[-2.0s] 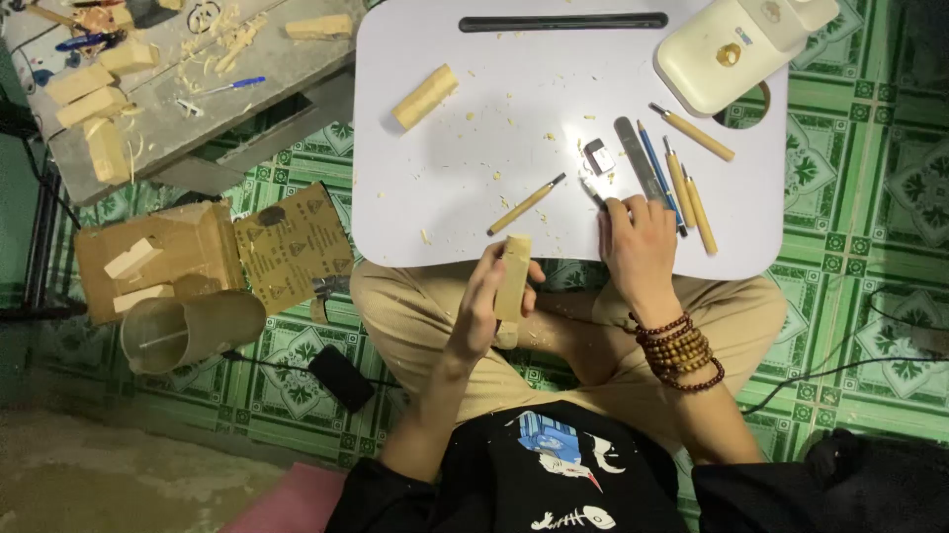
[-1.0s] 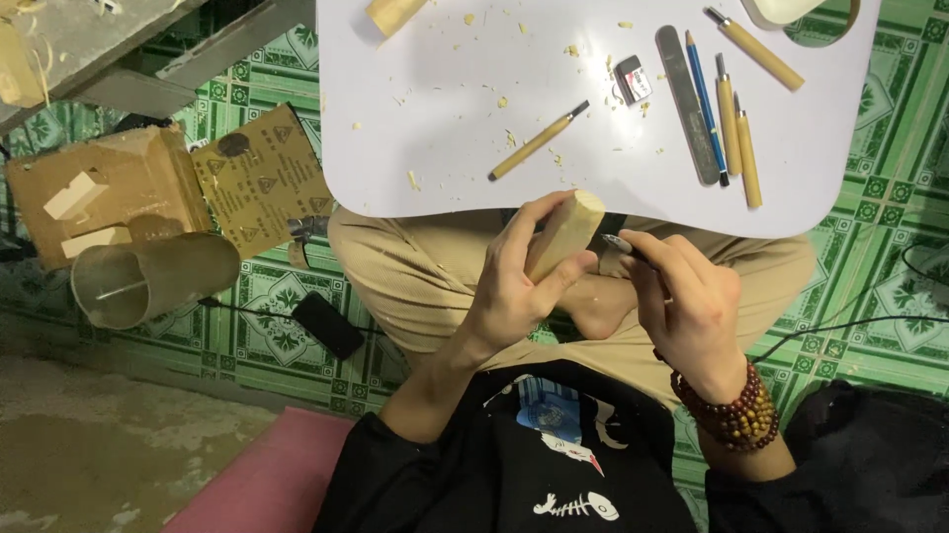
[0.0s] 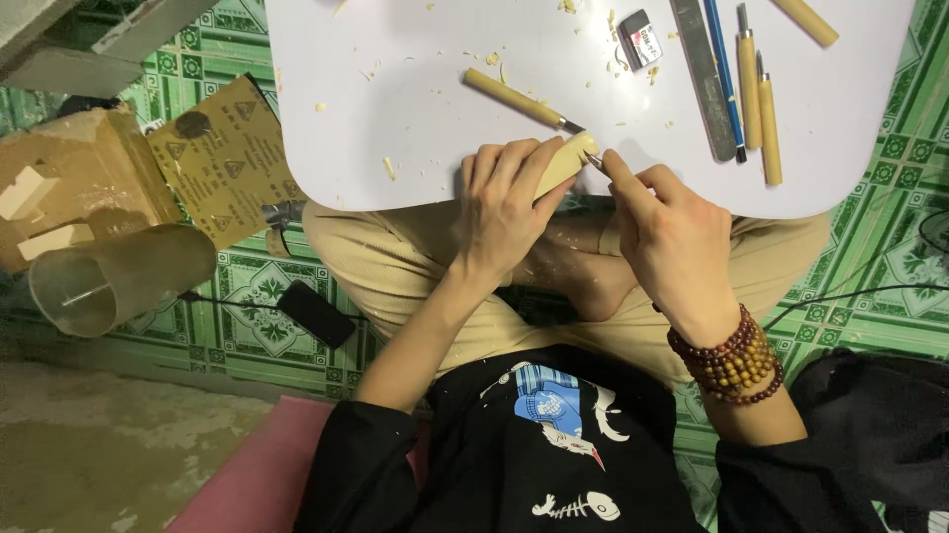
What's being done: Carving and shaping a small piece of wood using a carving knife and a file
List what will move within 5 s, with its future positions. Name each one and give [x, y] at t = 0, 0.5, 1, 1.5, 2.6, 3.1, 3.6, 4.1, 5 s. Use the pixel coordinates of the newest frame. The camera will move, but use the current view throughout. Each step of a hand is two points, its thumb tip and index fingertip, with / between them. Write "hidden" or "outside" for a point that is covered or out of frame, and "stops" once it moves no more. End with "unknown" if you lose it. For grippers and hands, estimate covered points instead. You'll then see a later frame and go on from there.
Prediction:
black-handled carving knife: [608, 173] [591, 164] [612, 156] [706, 210] [633, 213] [633, 215] [627, 215] [651, 203] [663, 187]
right hand: [624, 187]/[607, 161] [623, 180]/[595, 155] [631, 172]/[610, 136] [679, 165]/[654, 185] [598, 175]/[599, 158] [598, 177]/[598, 162] [593, 173]/[592, 163] [618, 173]/[613, 160] [604, 159]/[601, 152]

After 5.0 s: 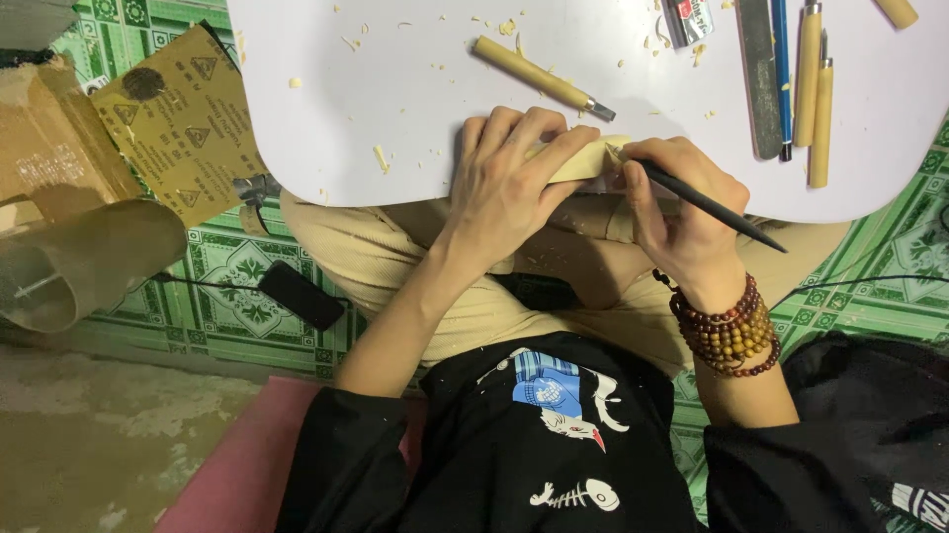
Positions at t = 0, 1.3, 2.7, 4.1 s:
black-handled carving knife: [698, 198] [680, 239] [669, 222] [668, 238]
left hand: [580, 179]/[592, 135] [600, 173]/[585, 130] [590, 177]/[592, 134] [592, 175]/[586, 134]
right hand: [631, 161]/[628, 151] [648, 199]/[643, 183] [635, 176]/[620, 165] [639, 192]/[626, 187]

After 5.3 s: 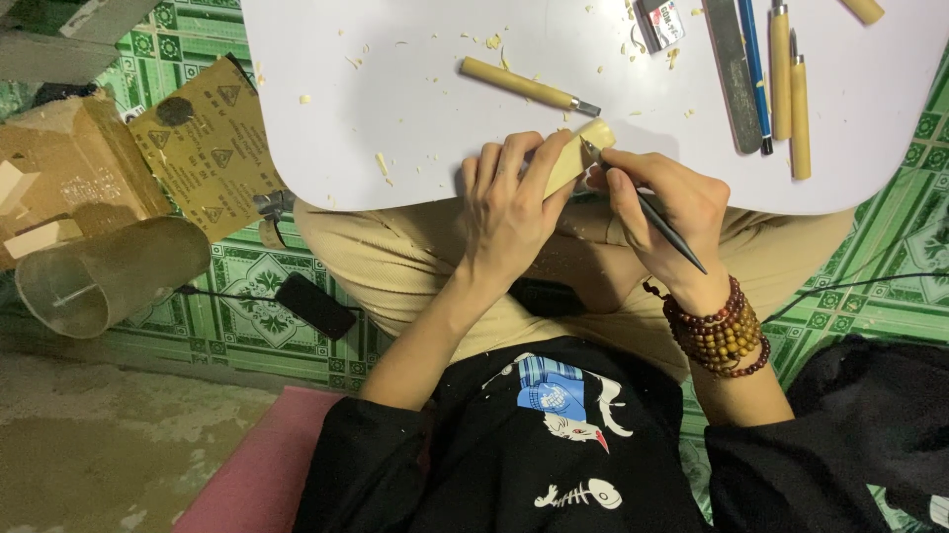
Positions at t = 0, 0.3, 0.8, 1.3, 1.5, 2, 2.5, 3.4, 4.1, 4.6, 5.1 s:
black-handled carving knife: [648, 209] [643, 214] [648, 237] [710, 214] [685, 205] [666, 206] [657, 216] [649, 218] [649, 219] [644, 228] [640, 239]
right hand: [614, 167]/[600, 157] [608, 169]/[596, 162] [615, 198]/[607, 187] [652, 179]/[642, 163] [621, 173]/[622, 160] [610, 166]/[611, 159] [612, 171]/[610, 166] [609, 170]/[608, 163] [610, 172]/[609, 164] [609, 183]/[604, 175] [604, 195]/[601, 183]

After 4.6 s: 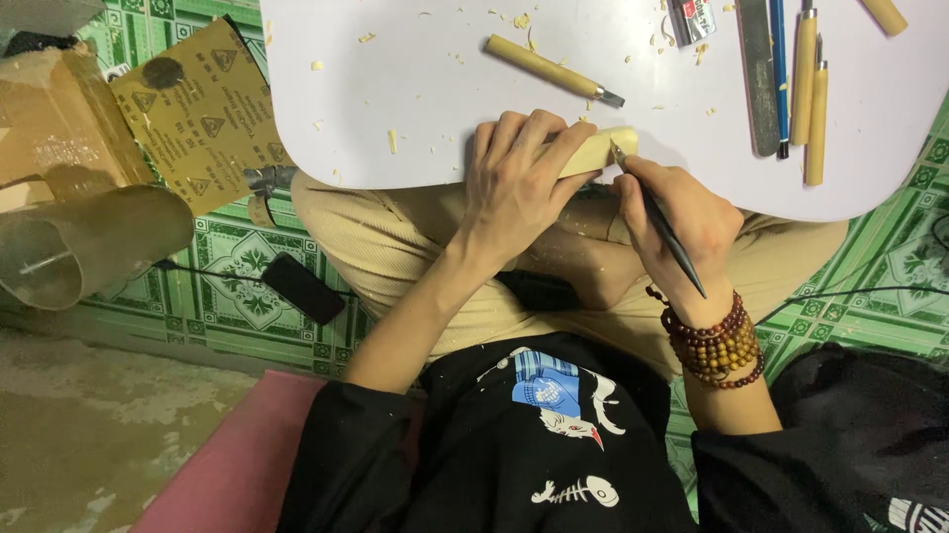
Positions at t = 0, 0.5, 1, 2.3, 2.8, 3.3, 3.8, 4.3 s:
black-handled carving knife: [661, 222] [656, 234] [648, 243] [666, 204] [666, 202] [664, 200] [658, 206] [662, 217]
left hand: [592, 168]/[592, 132] [593, 169]/[591, 131] [596, 172]/[593, 132] [593, 157]/[592, 112] [594, 156]/[593, 110] [593, 155]/[592, 112] [594, 155]/[590, 114] [595, 152]/[580, 116]
right hand: [629, 175]/[624, 167] [623, 187]/[621, 174] [619, 199]/[617, 188] [628, 155]/[630, 141] [629, 152]/[629, 138] [630, 149]/[625, 137] [625, 160]/[621, 146] [631, 172]/[625, 154]

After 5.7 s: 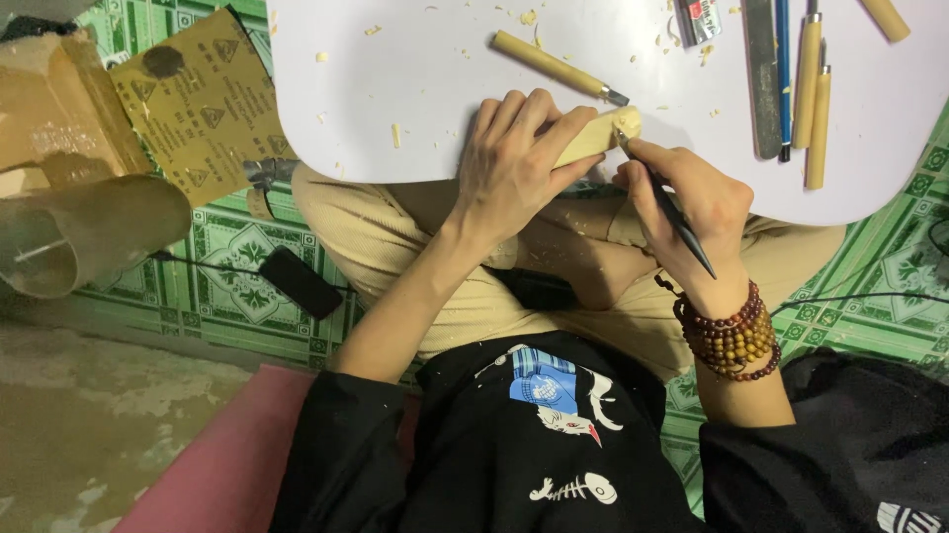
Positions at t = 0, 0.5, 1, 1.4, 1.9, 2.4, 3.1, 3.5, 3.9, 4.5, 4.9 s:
black-handled carving knife: [669, 207] [666, 216] [678, 241] [686, 226] [667, 196] [668, 190] [665, 195] [664, 204] [666, 212] [693, 235] [675, 208]
left hand: [597, 151]/[584, 111] [599, 147]/[587, 114] [601, 148]/[586, 104] [609, 154]/[594, 91] [585, 153]/[588, 109] [583, 154]/[587, 111] [588, 154]/[574, 112] [589, 151]/[575, 111] [588, 154]/[575, 110] [590, 147]/[583, 110] [589, 147]/[582, 110]
right hand: [637, 163]/[631, 147] [637, 173]/[631, 155] [641, 199]/[640, 182] [646, 178]/[646, 164] [627, 152]/[628, 135] [629, 143]/[625, 128] [633, 152]/[625, 139] [632, 162]/[628, 147] [633, 169]/[630, 154] [653, 187]/[648, 172] [634, 164]/[628, 150]

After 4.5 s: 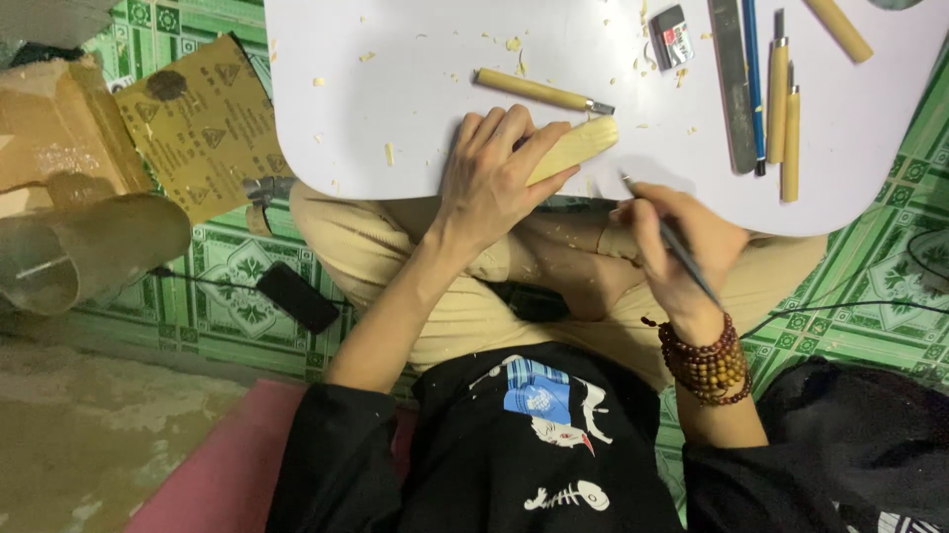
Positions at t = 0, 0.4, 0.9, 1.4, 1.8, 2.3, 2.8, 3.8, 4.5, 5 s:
black-handled carving knife: [675, 244] [655, 219] [643, 230] [681, 226] [662, 216] [657, 213] [645, 220] [650, 228] [642, 223] [632, 235]
left hand: [575, 162]/[567, 127] [574, 162]/[566, 127] [573, 160]/[568, 126] [570, 165]/[570, 125] [567, 186]/[564, 145] [567, 184]/[564, 145] [568, 181]/[562, 145] stops
right hand: [635, 199]/[630, 185] [615, 178]/[609, 164] [609, 186]/[607, 175] [625, 196]/[620, 182] [614, 170]/[610, 162] [611, 165]/[606, 159] [611, 174]/[601, 164] [616, 187]/[609, 177] [610, 180]/[609, 166] [607, 191]/[607, 174]

